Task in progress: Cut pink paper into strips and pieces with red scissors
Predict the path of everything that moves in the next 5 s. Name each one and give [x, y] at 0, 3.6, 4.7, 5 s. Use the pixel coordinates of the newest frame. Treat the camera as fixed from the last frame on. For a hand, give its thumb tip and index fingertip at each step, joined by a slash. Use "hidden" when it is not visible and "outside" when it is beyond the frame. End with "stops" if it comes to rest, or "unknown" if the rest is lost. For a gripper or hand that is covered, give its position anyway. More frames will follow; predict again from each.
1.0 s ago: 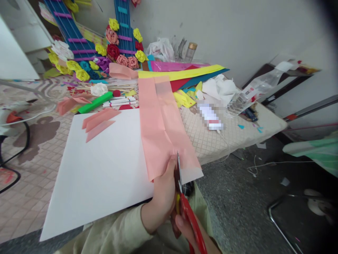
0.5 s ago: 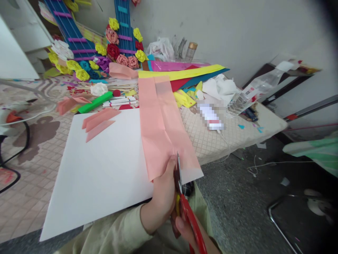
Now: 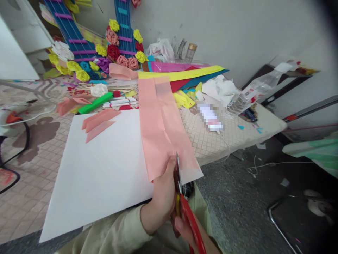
left hand: [174, 158]/[178, 159] [167, 157]/[178, 155] [165, 160]/[177, 154] [167, 161]/[177, 156]
right hand: [176, 217]/[167, 195] [177, 212]/[168, 219] [175, 205]/[165, 197] unknown

